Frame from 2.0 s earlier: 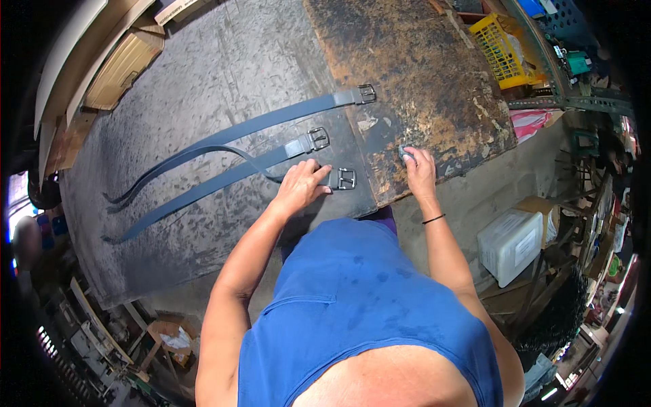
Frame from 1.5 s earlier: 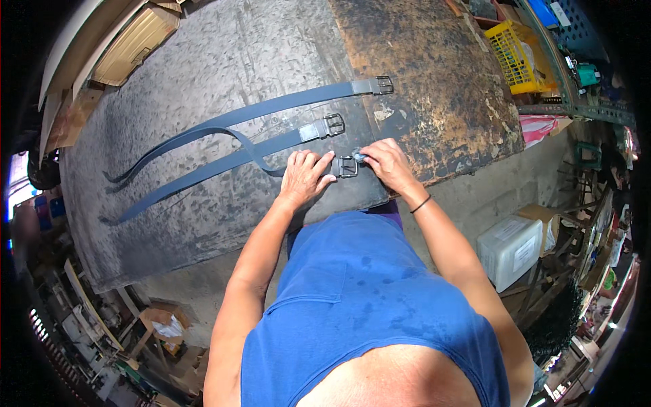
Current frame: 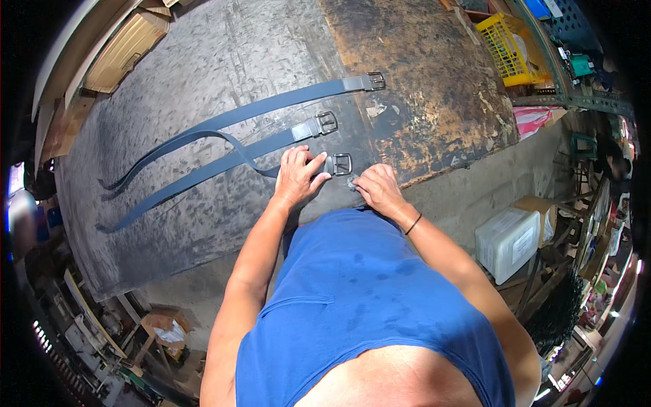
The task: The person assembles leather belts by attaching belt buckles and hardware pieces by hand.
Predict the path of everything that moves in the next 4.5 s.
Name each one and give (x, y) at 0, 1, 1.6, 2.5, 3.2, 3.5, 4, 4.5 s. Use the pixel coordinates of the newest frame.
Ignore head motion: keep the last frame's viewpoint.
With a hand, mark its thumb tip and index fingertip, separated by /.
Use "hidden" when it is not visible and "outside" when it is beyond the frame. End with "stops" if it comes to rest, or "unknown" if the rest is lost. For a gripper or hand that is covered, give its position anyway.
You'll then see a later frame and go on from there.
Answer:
blue belt with metal buckle: (232, 140) (232, 141) (226, 153) (227, 159) (224, 161) stops
small blue-gray cloth wad: (353, 183) (346, 172) (371, 142) (382, 148) (383, 145) (341, 163) (358, 175) (363, 172)
left hand: (328, 177)/(325, 155) (328, 177)/(326, 155) (330, 176)/(322, 156) (332, 177)/(325, 170) (338, 182)/(333, 163) stops
right hand: (358, 185)/(356, 180) (353, 176)/(349, 172) (374, 149)/(370, 142) (385, 152)/(380, 148) (387, 148)/(386, 140) (351, 166)/(347, 162) (363, 180)/(363, 176) (368, 178)/(363, 173)

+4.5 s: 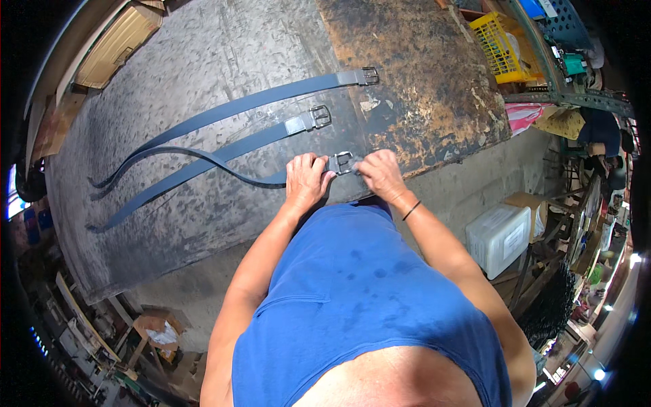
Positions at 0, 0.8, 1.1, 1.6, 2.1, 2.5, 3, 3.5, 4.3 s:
blue belt with metal buckle: (217, 162) (209, 175) (212, 178) (213, 180) (221, 169) (216, 167) (214, 170) (210, 186) (215, 187)
small blue-gray cloth wad: (356, 167) (337, 143) (378, 148) (383, 146) (390, 133) (318, 135) (324, 135) (323, 135) (321, 117)
left hand: (331, 176)/(326, 159) (331, 174)/(325, 162) (331, 175)/(324, 164) (331, 172)/(326, 154) (329, 149)/(328, 137) (317, 152)/(320, 138) (316, 154)/(316, 138) (326, 151)/(325, 139) (309, 140)/(317, 137)
right hand: (361, 174)/(356, 169) (351, 152)/(346, 144) (380, 151)/(375, 147) (389, 155)/(385, 148) (392, 138)/(389, 130) (330, 139)/(323, 130) (339, 134)/(331, 127) (336, 142)/(331, 134) (339, 123)/(334, 114)

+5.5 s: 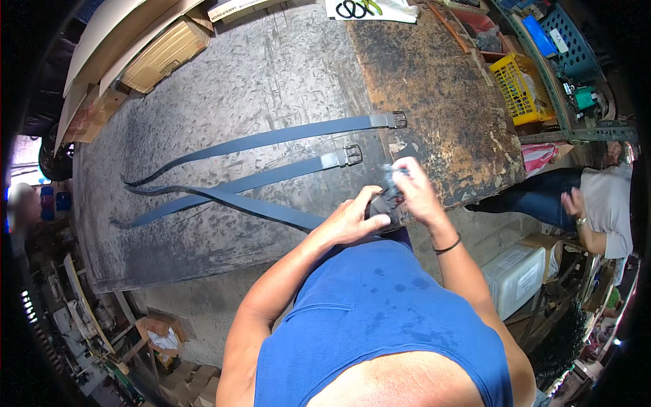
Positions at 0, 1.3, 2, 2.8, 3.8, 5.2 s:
blue belt with metal buckle: (262, 209) (250, 193) (239, 182) stops
blue belt with metal buckle: (262, 138) (262, 138) (267, 139) (243, 161) (250, 161) (253, 218)
small blue-gray cloth wad: (391, 174) (409, 169) (437, 177) (435, 188) (435, 188) (414, 167)
black-handled scissors: (350, 7) (350, 7) (350, 7) (350, 7) (438, 99) hidden
left hand: (380, 214)/(376, 193) (254, 203)/(248, 178) (363, 133)/(356, 110) (340, 119)/(330, 106) (338, 123)/(326, 110) (344, 204)/(336, 193)
right hand: (396, 175)/(394, 169) (412, 164)/(412, 161) (436, 180)/(438, 175) (372, 37)/(373, 34) (436, 118)/(447, 107) (416, 174)/(415, 166)

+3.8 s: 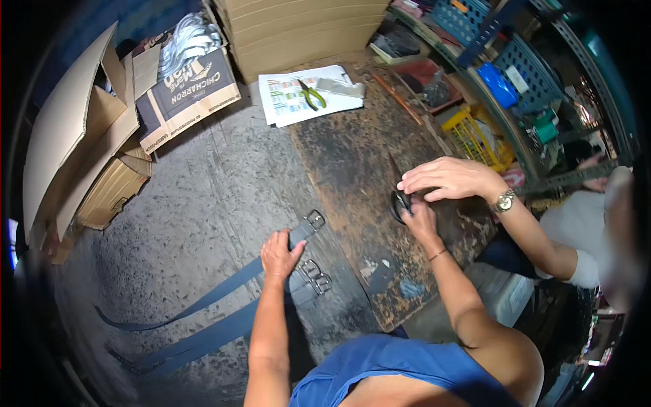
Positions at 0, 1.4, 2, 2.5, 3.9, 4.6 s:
blue belt with metal buckle: (224, 288) (250, 358) stops
small blue-gray cloth wad: (412, 289) (388, 282) (354, 309) (354, 308) hidden (348, 300)
left hand: (301, 244)/(286, 233) (327, 321)/(318, 314) (330, 320)/(322, 311) (329, 320)/(320, 311) (330, 319)/(322, 311) (337, 318)/(331, 306)
right hand: (399, 209)/(408, 193) (389, 277)/(387, 271) (362, 300)/(357, 294) (360, 302)/(356, 297) (340, 309)/(337, 307) (357, 292)/(353, 288)

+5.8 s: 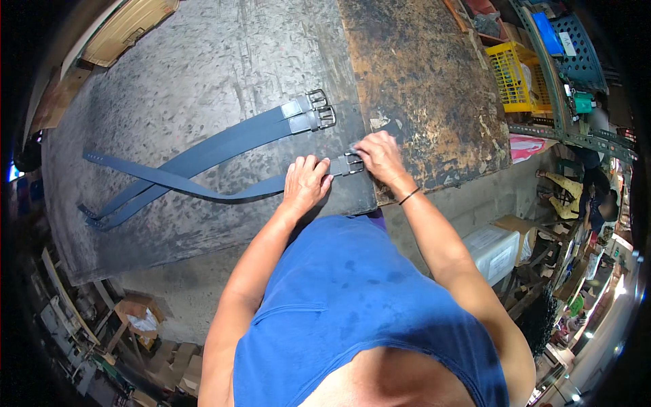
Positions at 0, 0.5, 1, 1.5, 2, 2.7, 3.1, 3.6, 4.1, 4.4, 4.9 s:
small blue-gray cloth wad: (355, 147) (350, 149) (393, 150) (353, 166) (361, 164) (366, 184) (374, 173) (346, 175) (369, 167) (395, 153) (352, 141)
left hand: (329, 178)/(328, 161) (328, 179)/(327, 161) (346, 175)/(353, 160) (346, 175)/(347, 163) (346, 176)/(346, 163) (347, 171)/(341, 159) (347, 167)/(336, 151) (335, 176)/(333, 159) (335, 178)/(332, 158) (324, 172)/(318, 162) (317, 166)/(310, 164)
right hand: (358, 154)/(355, 151) (359, 154)/(356, 151) (396, 160)/(395, 147) (359, 171)/(356, 166) (364, 166)/(363, 161) (372, 185)/(370, 180) (378, 180)/(377, 172) (358, 177)/(353, 173) (375, 169)/(371, 164) (402, 154)/(400, 147) (358, 146)/(355, 137)

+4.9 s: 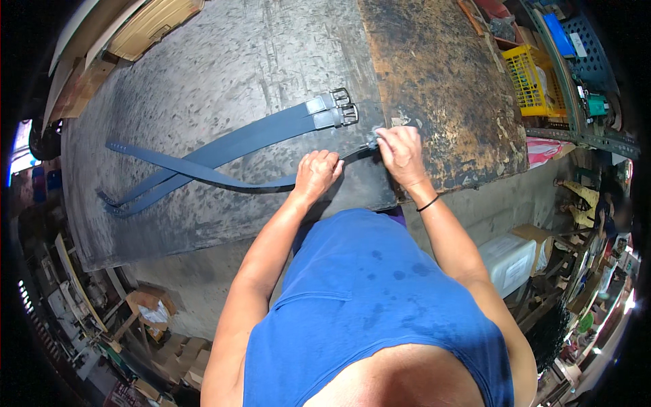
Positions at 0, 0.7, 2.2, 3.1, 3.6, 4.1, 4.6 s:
small blue-gray cloth wad: (374, 137) (367, 136) (417, 153) (348, 161) (358, 144) (366, 141) (389, 133)
left hand: (340, 163)/(333, 160) (342, 163)/(333, 163) (355, 183)/(347, 165) (346, 174)/(335, 172) (361, 163)/(351, 155) (355, 161)/(349, 156) (361, 150)/(356, 143)
right hand: (380, 143)/(378, 134) (376, 142)/(372, 135) (424, 156)/(421, 148) (354, 168)/(350, 160) (372, 148)/(364, 140) (379, 146)/(370, 140) (397, 132)/(392, 123)

